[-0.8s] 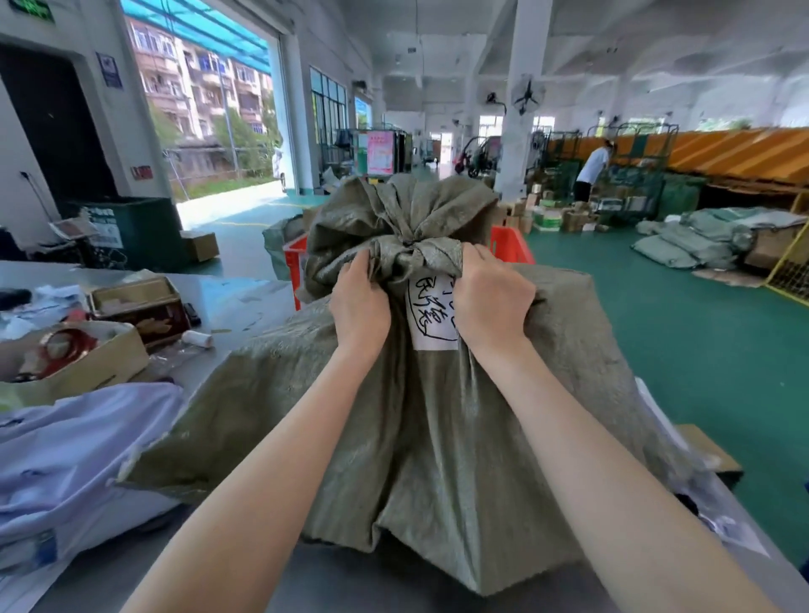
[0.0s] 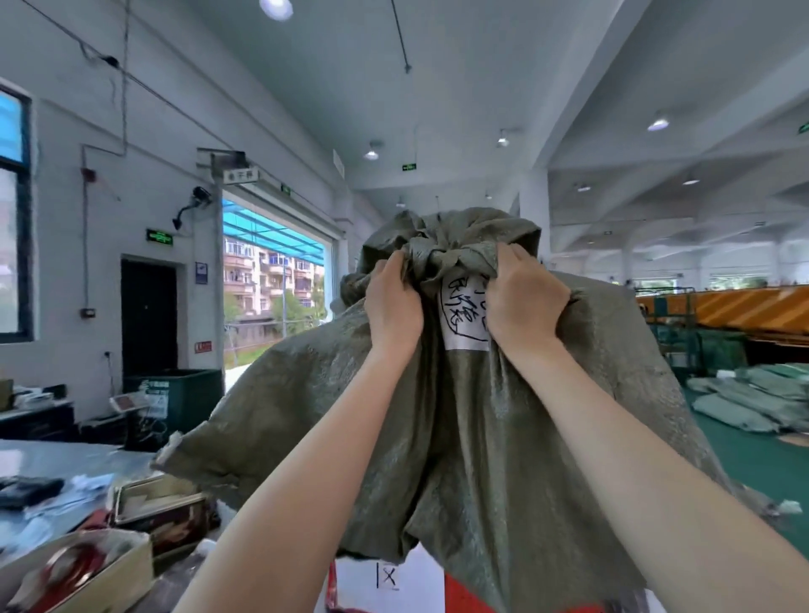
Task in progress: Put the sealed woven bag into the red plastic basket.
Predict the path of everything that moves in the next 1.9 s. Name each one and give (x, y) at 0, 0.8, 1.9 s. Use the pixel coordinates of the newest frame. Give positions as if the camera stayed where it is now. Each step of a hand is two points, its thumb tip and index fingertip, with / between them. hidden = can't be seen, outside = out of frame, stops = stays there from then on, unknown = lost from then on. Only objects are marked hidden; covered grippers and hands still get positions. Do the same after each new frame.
sealed gray-green woven bag: (449, 404) (449, 352) (459, 434)
left hand: (393, 283)/(408, 256) (404, 305)/(414, 291) (441, 471)/(435, 471)
right hand: (504, 276)/(487, 272) (481, 296)/(468, 284) (475, 453)/(480, 458)

